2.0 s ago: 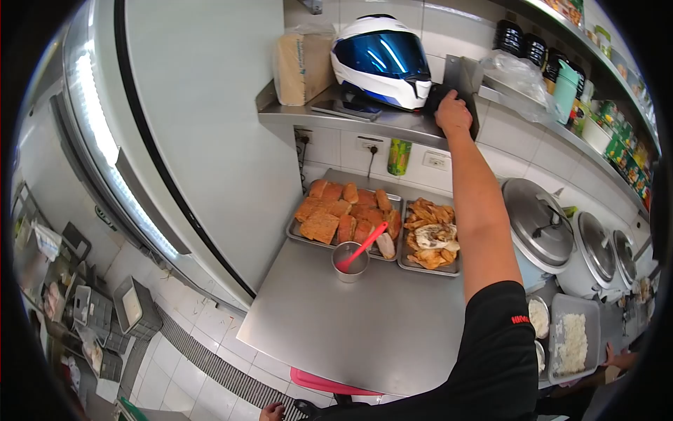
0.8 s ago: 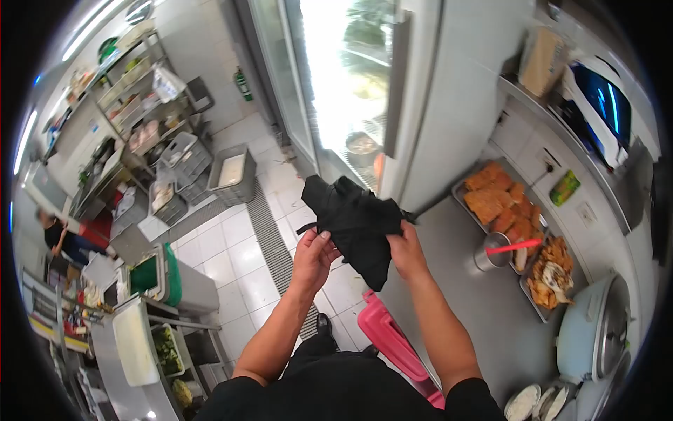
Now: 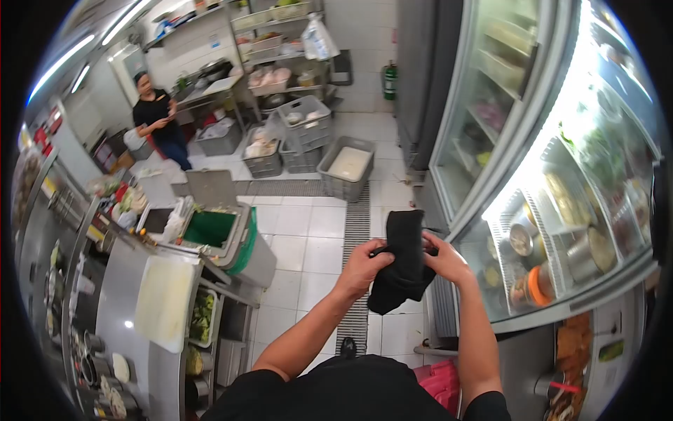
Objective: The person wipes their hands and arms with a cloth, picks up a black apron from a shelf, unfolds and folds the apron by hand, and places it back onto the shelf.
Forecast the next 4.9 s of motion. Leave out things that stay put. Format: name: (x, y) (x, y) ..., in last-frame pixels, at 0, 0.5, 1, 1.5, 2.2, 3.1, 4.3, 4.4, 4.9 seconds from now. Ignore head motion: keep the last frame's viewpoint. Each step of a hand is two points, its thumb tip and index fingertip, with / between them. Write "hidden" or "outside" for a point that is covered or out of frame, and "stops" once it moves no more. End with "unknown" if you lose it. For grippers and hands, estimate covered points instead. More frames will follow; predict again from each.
black apron: (403, 263) (401, 199) (427, 143) (450, 138) (455, 130) (459, 137) (440, 127) (437, 129) (417, 127)
left hand: (392, 254)/(396, 251) (383, 186)/(387, 176) (388, 176)/(388, 179) (446, 114)/(442, 96) (452, 84)/(443, 84) (446, 106)/(445, 108) (381, 109)/(379, 107) (383, 118)/(379, 110) (349, 91)/(354, 81)
right hand: (417, 249)/(418, 239) (410, 210)/(401, 212) (460, 115)/(458, 115) (455, 105)/(452, 108) (470, 85)/(468, 90) (466, 88)/(459, 98) (451, 97)/(455, 101) (456, 99)/(462, 101) (482, 121)/(481, 120)

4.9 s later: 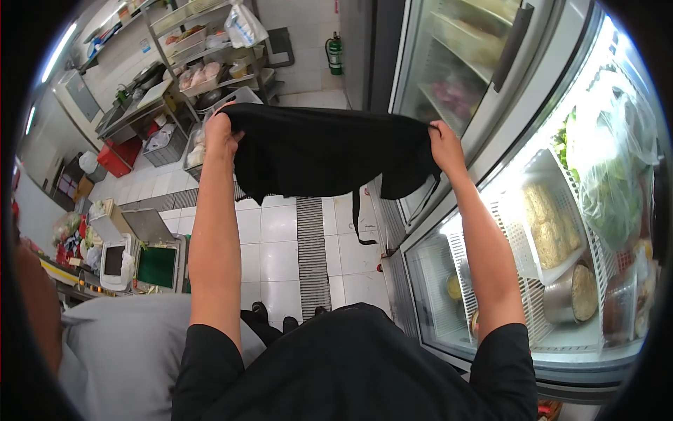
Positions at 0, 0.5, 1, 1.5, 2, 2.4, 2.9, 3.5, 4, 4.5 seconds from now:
black apron: (328, 149) (358, 146) (300, 111) (280, 170) (274, 170) (244, 197) (269, 189) (271, 193) (269, 200) (272, 224)
left hand: (229, 115)/(236, 98) (235, 76)/(239, 68) (157, 70)/(166, 53) (126, 159)/(131, 152) (110, 176)/(112, 170) (79, 207)/(82, 193) (160, 169)/(169, 168) (154, 194)/(158, 192) (172, 191)/(180, 191) (295, 178)/(294, 168)
right hand: (433, 125)/(432, 120) (448, 106)/(445, 97) (468, 66)/(465, 60) (449, 77)/(439, 75) (440, 125)/(439, 118) (471, 130)/(471, 130) (381, 109)/(387, 119) (399, 106)/(400, 111) (370, 117)/(377, 120) (295, 165)/(297, 170)

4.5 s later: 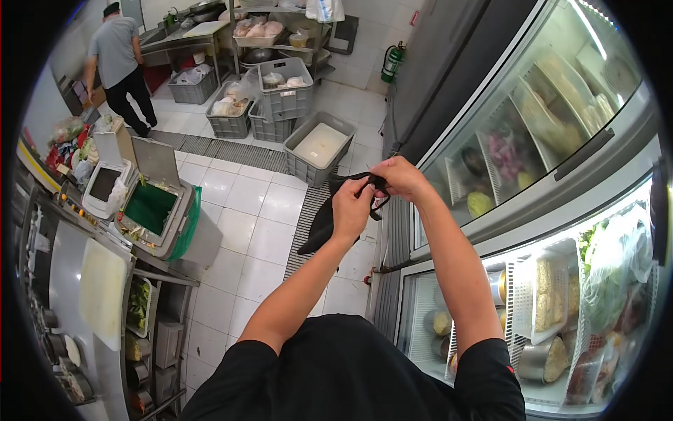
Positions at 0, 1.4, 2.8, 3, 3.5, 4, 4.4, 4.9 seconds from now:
black apron: (326, 219) (390, 206) (428, 198) (440, 223) (410, 240) (387, 242) (395, 206) (387, 193)
left hand: (371, 184)/(371, 173) (339, 155)/(332, 151) (353, 122)/(359, 122) (357, 133)/(366, 132) (420, 182)/(417, 177) (406, 182)/(407, 192) (388, 174)/(389, 179) (403, 158)/(396, 153)
right hand: (372, 170)/(370, 175) (475, 183)/(469, 177) (525, 184)/(518, 188) (535, 221)/(526, 226) (436, 175)/(429, 180) (410, 203)/(408, 196) (401, 236)/(400, 230) (427, 215)/(425, 214)

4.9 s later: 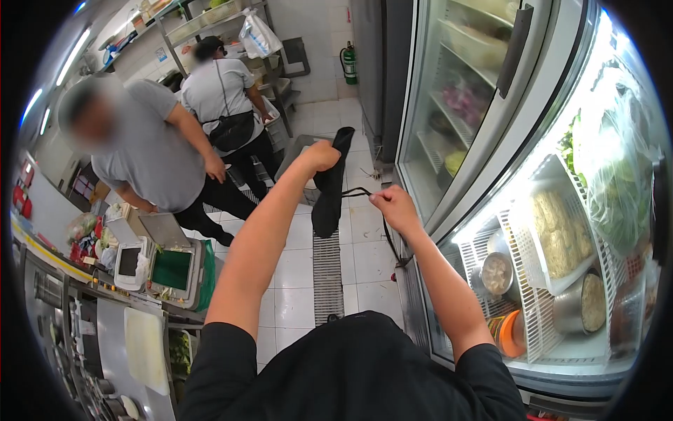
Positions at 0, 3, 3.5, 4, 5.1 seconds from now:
black apron: (331, 189) hidden (329, 111) (356, 159) (381, 199)

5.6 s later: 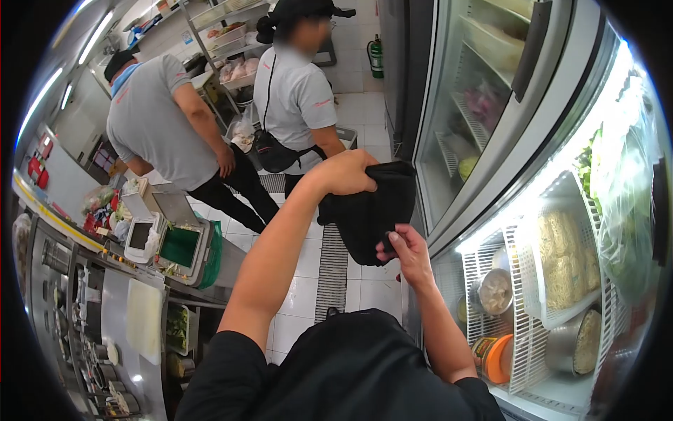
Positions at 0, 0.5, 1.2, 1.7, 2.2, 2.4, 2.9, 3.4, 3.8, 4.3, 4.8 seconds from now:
black apron: (374, 210) (364, 221) (364, 227) (345, 146) (311, 126) (299, 126) (273, 160) (325, 122) (323, 141) (345, 209) (346, 218)
left hand: (373, 185)/(378, 176) (377, 199)/(382, 188) (376, 205)/(380, 188) (340, 111)/(341, 85) (271, 63)/(273, 42) (253, 76)/(257, 58) (245, 122)/(261, 91) (224, 70)/(229, 44) (252, 89)/(252, 80) (292, 179)/(292, 174) (283, 190)/(283, 186)
right hand: (391, 230)/(386, 228) (385, 209)/(381, 207) (382, 210)/(382, 209) (373, 238)/(370, 225) (405, 200)/(389, 188) (385, 189)/(367, 180) (332, 217)/(345, 175) (399, 229)/(399, 208) (420, 199)/(410, 192) (414, 179)/(406, 182) (426, 212)/(421, 213)

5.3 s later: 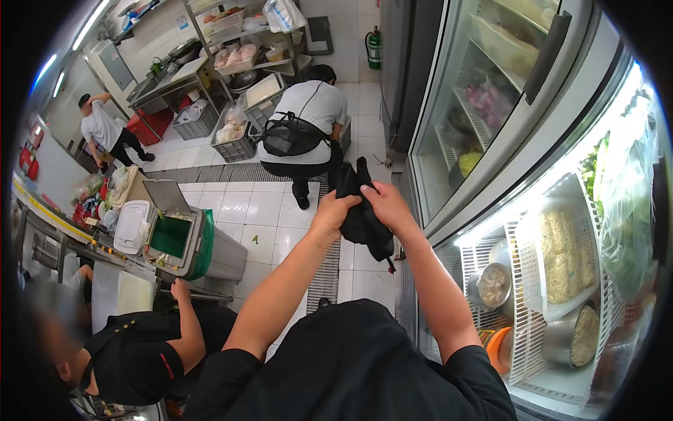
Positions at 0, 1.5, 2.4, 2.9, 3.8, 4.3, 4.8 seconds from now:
black apron: (363, 216) (348, 204) (404, 210) (454, 267) outside outside outside
left hand: (361, 196)/(361, 191) (338, 192)/(362, 185) (374, 213)/(399, 206) (421, 160)/(432, 162) outside outside unknown
right hand: (363, 186)/(364, 185) (349, 210)/(348, 200) (391, 235)/(408, 207) (462, 332)/(492, 320) outside outside unknown

